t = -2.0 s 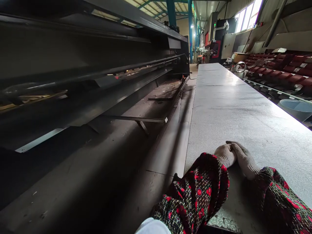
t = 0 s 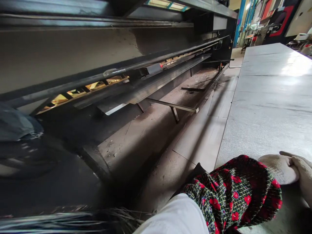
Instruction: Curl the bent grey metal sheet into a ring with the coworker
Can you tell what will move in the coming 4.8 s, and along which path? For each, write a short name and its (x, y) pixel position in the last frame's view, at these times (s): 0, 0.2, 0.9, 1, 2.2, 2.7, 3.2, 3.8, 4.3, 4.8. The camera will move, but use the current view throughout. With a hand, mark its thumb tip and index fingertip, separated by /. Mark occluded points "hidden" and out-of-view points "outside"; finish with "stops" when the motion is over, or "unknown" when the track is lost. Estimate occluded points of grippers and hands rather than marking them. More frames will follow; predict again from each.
left hand: (302, 172)/(299, 167) (301, 170)/(299, 168) (300, 168)/(298, 169) stops

